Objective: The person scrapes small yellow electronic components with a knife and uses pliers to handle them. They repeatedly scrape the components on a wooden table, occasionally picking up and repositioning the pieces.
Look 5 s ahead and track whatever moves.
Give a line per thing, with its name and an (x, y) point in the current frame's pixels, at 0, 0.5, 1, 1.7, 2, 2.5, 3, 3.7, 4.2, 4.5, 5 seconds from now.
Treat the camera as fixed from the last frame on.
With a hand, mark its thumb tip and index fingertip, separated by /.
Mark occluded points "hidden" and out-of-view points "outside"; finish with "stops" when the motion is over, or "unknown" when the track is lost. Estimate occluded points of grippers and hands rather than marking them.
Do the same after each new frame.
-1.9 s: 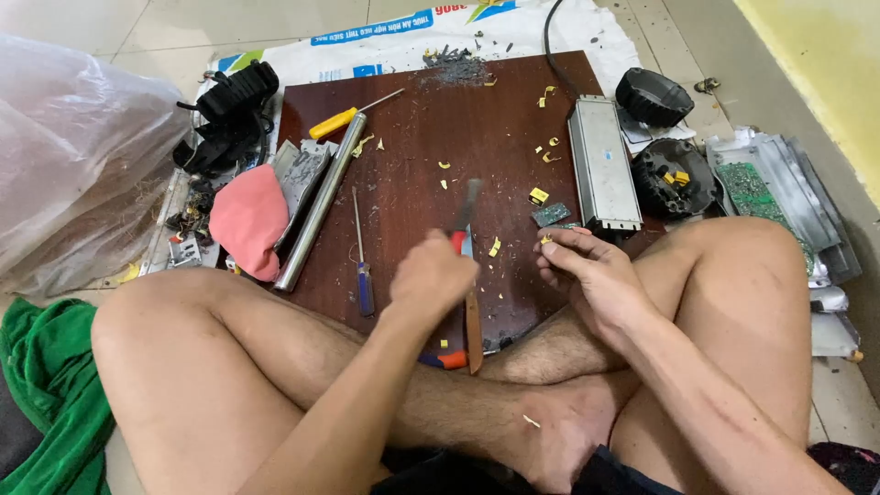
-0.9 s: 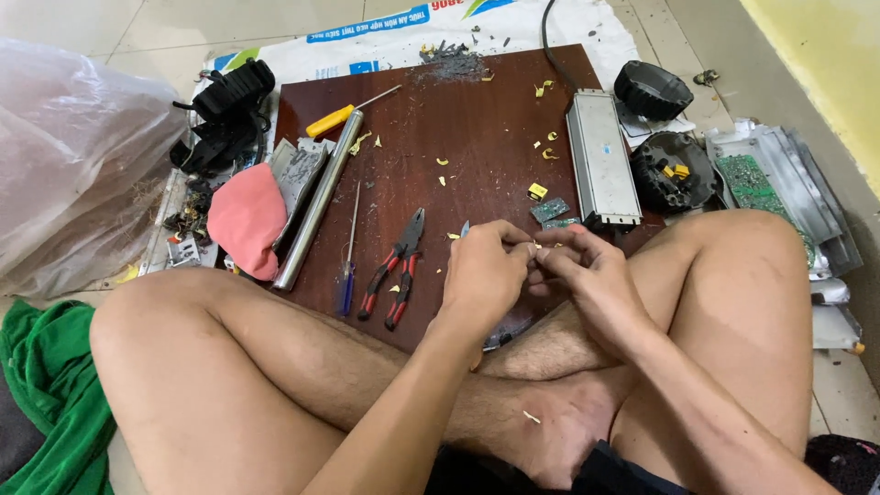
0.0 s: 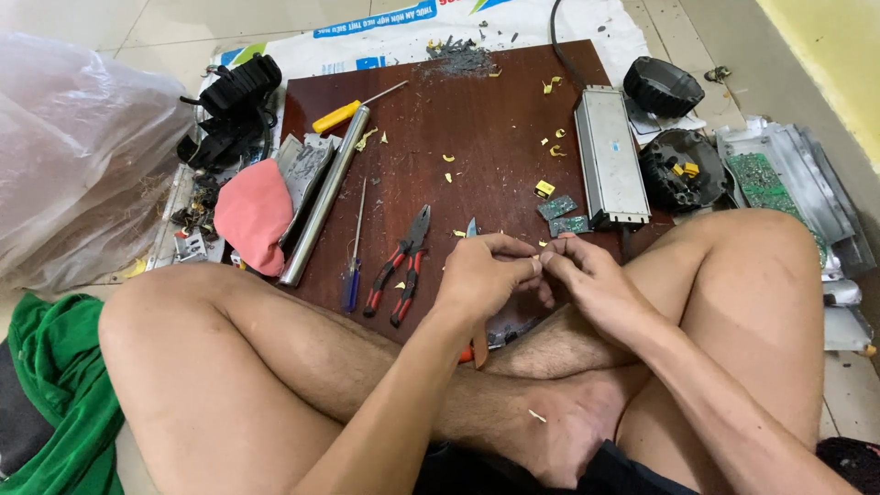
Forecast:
small yellow electronic component: (539, 256) (533, 261) (527, 267) (543, 257) (513, 237) (534, 248) (539, 252) (516, 239) (511, 257) (469, 262) (461, 263)
left hand: (536, 271)/(533, 254) (515, 275)/(515, 259) (521, 275)/(529, 263) (541, 273)/(538, 262) (515, 245)/(514, 230) (534, 256)/(532, 249) (542, 258)/(532, 254) (511, 246)/(510, 236) (517, 269)/(510, 260) (474, 275)/(469, 260) (466, 273)/(460, 258)
right hand: (543, 252)/(537, 263) (559, 243)/(560, 243) (532, 271)/(527, 273) (553, 252)/(546, 260) (552, 239)/(545, 248) (543, 246)/(538, 231) (546, 257)/(537, 259) (548, 262)/(539, 275) (572, 226)/(566, 231) (630, 205)/(635, 215) (579, 219)/(573, 212)

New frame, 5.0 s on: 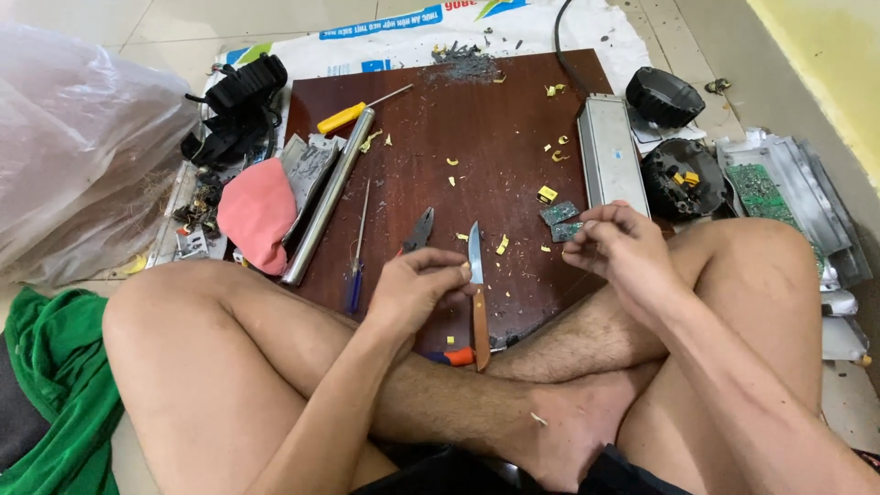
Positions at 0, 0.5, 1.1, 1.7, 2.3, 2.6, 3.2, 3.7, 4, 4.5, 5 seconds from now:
small yellow electronic component: (466, 265) (460, 267) (465, 270) (470, 273) (475, 282) (473, 280) (476, 287) (462, 271) (466, 276) hidden hidden
left hand: (471, 275)/(465, 261) (466, 275)/(461, 264) (504, 281)/(499, 285) (476, 278)/(473, 274) (481, 290)/(476, 271) (476, 293)/(473, 270) (475, 300)/(476, 279) (459, 267)/(465, 273) (469, 282)/(468, 281) (456, 273)/(454, 272) (452, 275)/(450, 275)
right hand: (583, 225)/(578, 217) (593, 208)/(592, 199) (356, 234)/(372, 182) (477, 270)/(471, 259) (487, 272)/(481, 272) (487, 269)/(482, 266) (477, 285)/(485, 284) (486, 280)/(482, 281) (505, 254)/(504, 255) (568, 217)/(570, 221) (653, 195)/(663, 199)

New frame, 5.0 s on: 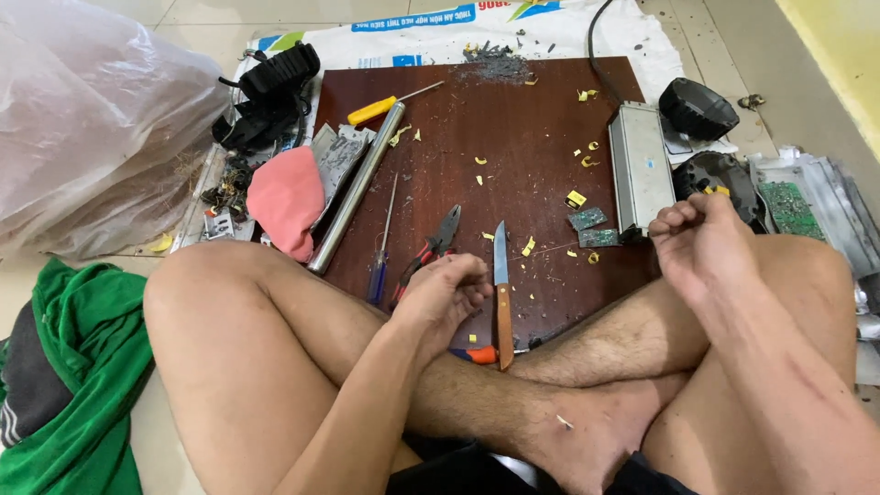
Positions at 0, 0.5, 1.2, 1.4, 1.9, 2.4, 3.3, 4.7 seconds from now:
left hand: (484, 270)/(482, 270) (478, 263)/(477, 254) (483, 261)/(481, 264) (486, 269)/(483, 274) (478, 270)/(482, 274) (496, 272)/(489, 260) (480, 266)/(478, 269) (462, 255)/(458, 253)
right hand: (689, 203)/(700, 208) (575, 227)/(578, 222) (516, 258)/(512, 262) (553, 238)/(548, 242) (662, 193)/(661, 208) (502, 250)/(496, 235) (663, 185)/(653, 196) (742, 168)/(752, 172)

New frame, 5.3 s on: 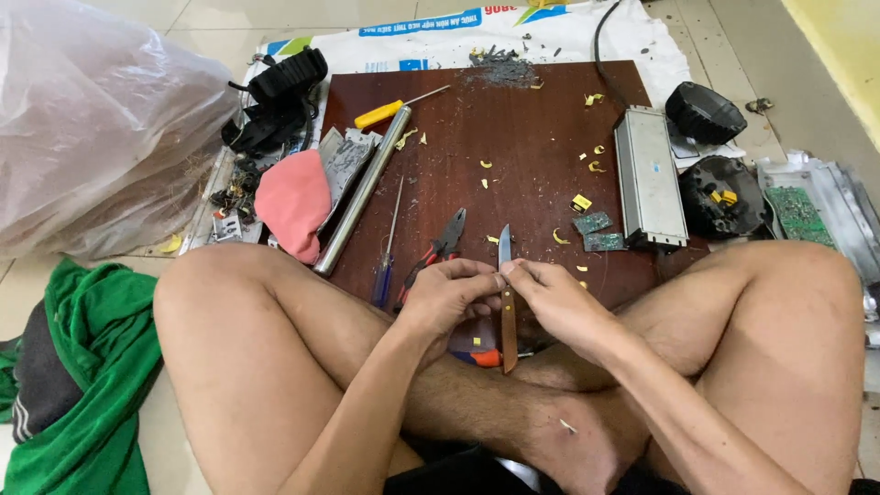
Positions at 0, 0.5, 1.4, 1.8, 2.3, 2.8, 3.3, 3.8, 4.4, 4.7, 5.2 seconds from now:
small yellow electronic component: (498, 275) (496, 273) (492, 268) (492, 267) hidden hidden hidden (493, 269) (505, 275) (517, 270) (555, 257)
left hand: (503, 282)/(498, 277) (467, 255)/(467, 258) (499, 282)/(490, 262) (497, 279)/(490, 263) (479, 237)/(484, 235) (415, 198)/(420, 196) (181, 203)/(153, 171) (491, 280)/(491, 262) (500, 289)/(502, 270) (498, 281)/(496, 271) (440, 267)/(418, 261)
right hand: (503, 264)/(488, 282) (749, 154)/(759, 177) (561, 255)/(564, 256) (597, 292)/(591, 294) (527, 227)/(525, 215) (465, 208)/(481, 191) (479, 264)/(489, 260) (501, 273)/(499, 272) (510, 281)/(510, 269) (522, 269)/(524, 262) (558, 262)/(550, 251)

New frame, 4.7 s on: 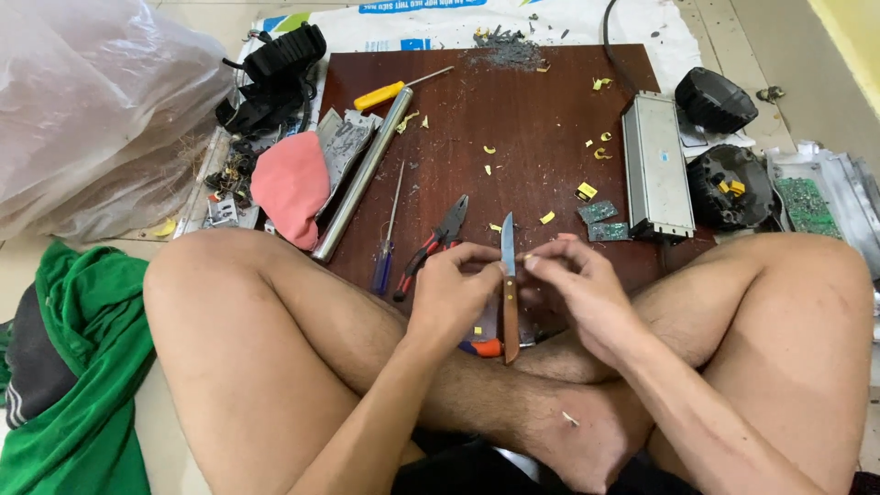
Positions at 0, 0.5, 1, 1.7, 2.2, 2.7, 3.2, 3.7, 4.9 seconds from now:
red and black pliers: (440, 238) (449, 237) (506, 248) (520, 263) (517, 264) (517, 266) (554, 241) (611, 234) (573, 216)
small yellow electronic component: (523, 261) (561, 249) (572, 239) (568, 251) (568, 253) (568, 254) hidden hidden hidden
left hand: (503, 272)/(501, 262) (442, 256)/(420, 250) (470, 281)/(479, 255) (482, 294)/(490, 265) (478, 293)/(492, 257) (477, 296)/(489, 263) (548, 272)/(518, 262) (585, 292)/(567, 269) (562, 253)/(542, 242)
right hand: (528, 260)/(530, 253) (564, 254)/(556, 242) (578, 243)/(573, 233) (564, 262)/(568, 250) (561, 266)/(569, 249) (562, 269)/(572, 252) (503, 352)/(519, 286) (531, 329)/(529, 280) (531, 303)/(525, 257)

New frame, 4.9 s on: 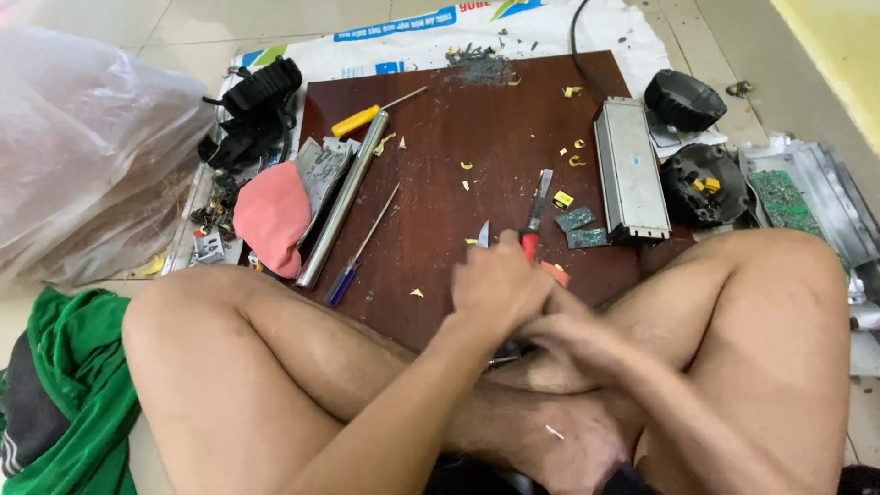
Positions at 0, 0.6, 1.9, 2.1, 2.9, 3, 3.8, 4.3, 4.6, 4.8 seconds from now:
red and black pliers: (531, 234) (486, 262) (409, 273) stops
small yellow electronic component: hidden (548, 259) (559, 265) (559, 266) (558, 267) (559, 264) (555, 263) (561, 261) stops
left hand: (530, 268)/(514, 257) (469, 292)/(477, 240) (549, 265)/(551, 266) (543, 271)/(551, 285) (534, 263)/(533, 267) (521, 262)/(521, 261) (545, 268)/(552, 267) (557, 269)/(554, 278) (543, 261)/(546, 259) (504, 286)/(499, 284)
right hand: (509, 318)/(503, 272) (565, 260)/(556, 258) (567, 262)/(556, 262) (554, 273)/(548, 264) (565, 270)/(553, 263) (565, 269)/(552, 260) (562, 268)/(555, 260) (561, 269)/(552, 263) (573, 260)/(561, 259) (572, 260)/(563, 257)

